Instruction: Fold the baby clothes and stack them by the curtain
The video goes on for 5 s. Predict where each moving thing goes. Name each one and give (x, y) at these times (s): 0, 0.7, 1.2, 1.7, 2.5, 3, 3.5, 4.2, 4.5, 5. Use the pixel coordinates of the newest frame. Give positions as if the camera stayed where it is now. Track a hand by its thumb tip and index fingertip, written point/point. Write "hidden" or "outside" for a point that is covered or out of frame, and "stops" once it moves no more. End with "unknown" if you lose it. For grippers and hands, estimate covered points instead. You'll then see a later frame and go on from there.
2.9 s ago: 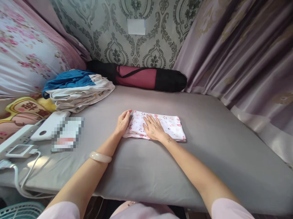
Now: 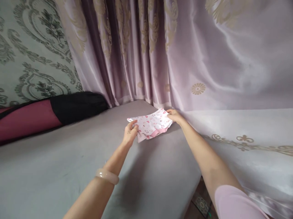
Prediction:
folded white and pink patterned baby garment: (151, 125) (151, 124) (137, 136) stops
left hand: (138, 126)/(137, 122) (135, 134)/(135, 131) (124, 149)/(127, 144) outside/(30, 203) unknown
right hand: (168, 116)/(165, 112) (154, 119)/(155, 116) (137, 133)/(136, 127) (133, 133)/(132, 127) (75, 180)/(77, 168) (75, 181)/(76, 169) (74, 182)/(74, 171) (42, 195)/(46, 180) (65, 152)/(59, 155) outside

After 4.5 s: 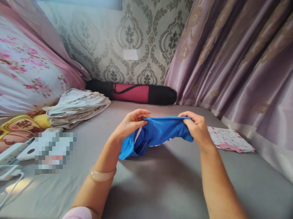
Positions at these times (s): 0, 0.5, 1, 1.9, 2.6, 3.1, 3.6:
blue Pepsi T-shirt: (153, 134) (149, 143) (151, 139) (154, 138) (153, 127) (143, 114) (157, 126)
left hand: (149, 123)/(150, 114) (151, 126)/(152, 117) (148, 122)/(147, 118) (142, 129)/(142, 131) (130, 98)/(133, 95) (129, 59)/(129, 66) (139, 65)/(137, 70)
right hand: (182, 121)/(176, 120) (154, 123)/(149, 119) (158, 119)/(157, 121) (166, 116)/(166, 118) (181, 107)/(177, 108) (184, 82)/(180, 84) (192, 74)/(186, 77)

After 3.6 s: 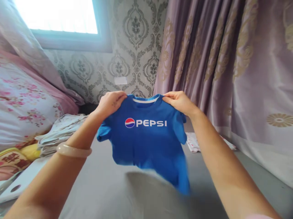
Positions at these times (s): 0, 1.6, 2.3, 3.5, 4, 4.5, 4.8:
blue Pepsi T-shirt: (146, 137) (137, 158) (145, 186) (139, 167) (141, 164) stops
left hand: (127, 94)/(126, 96) (80, 92)/(87, 85) (128, 138)/(129, 139) (130, 129)/(127, 131) (147, 132)/(149, 132) (152, 135)/(151, 132) (152, 135)/(152, 132)
right hand: (163, 97)/(161, 98) (190, 92)/(182, 88) (154, 137)/(153, 136) (148, 128)/(149, 129) (159, 126)/(160, 133) (161, 132)/(166, 134) (166, 133)/(165, 132)

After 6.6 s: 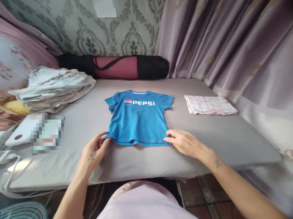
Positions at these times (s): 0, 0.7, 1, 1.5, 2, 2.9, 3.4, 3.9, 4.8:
blue Pepsi T-shirt: (139, 117) (138, 117) (137, 122) (140, 121) (140, 121) (139, 125) (140, 127) (139, 122) (139, 122)
left hand: (110, 138)/(108, 134) (96, 142)/(104, 137) (97, 149)/(104, 145) (122, 136)/(127, 135) (171, 133)/(167, 122) (132, 89)/(128, 93) (130, 89)/(129, 92) (127, 88)/(128, 89) (158, 97)/(156, 93)
right hand: (173, 139)/(166, 141) (178, 136)/(171, 140) (179, 143)/(171, 147) (177, 121)/(175, 125) (172, 107)/(173, 106) (150, 92)/(152, 95) (152, 92)/(151, 93) (151, 89)/(150, 89) (167, 89)/(166, 94)

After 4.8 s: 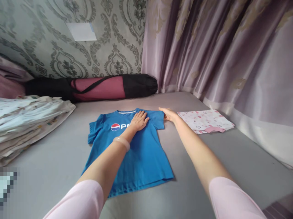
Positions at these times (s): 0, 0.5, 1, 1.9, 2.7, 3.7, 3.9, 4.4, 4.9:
left hand: (149, 118)/(146, 113) (150, 120)/(147, 114) (164, 162)/(163, 147) (174, 194)/(175, 176) (83, 128)/(84, 131) (90, 120)/(88, 120) (89, 120)/(84, 121) (78, 170)/(74, 180) (74, 187)/(72, 189)
right hand: (158, 109)/(158, 114) (159, 112)/(160, 111) (163, 117)/(165, 112) (159, 144)/(157, 139) (126, 133)/(124, 132) (104, 122)/(111, 115) (105, 122)/(111, 114) (98, 139)/(97, 139) (91, 158)/(98, 141)

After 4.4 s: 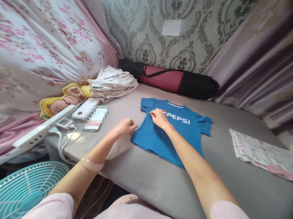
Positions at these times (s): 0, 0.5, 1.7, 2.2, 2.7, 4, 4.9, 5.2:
left hand: (138, 126)/(133, 131) (136, 134)/(134, 134) (149, 133)/(150, 129) (153, 139)/(154, 128) (139, 146)/(144, 135) (159, 100)/(158, 97) (147, 100)/(144, 99) (156, 101)/(153, 98)
right hand: (152, 114)/(150, 114) (145, 124)/(150, 116) (184, 145)/(176, 142) (182, 150)/(181, 138) (197, 183)/(190, 163) (193, 110)/(192, 107) (213, 121)/(212, 119) (201, 117)/(201, 113)

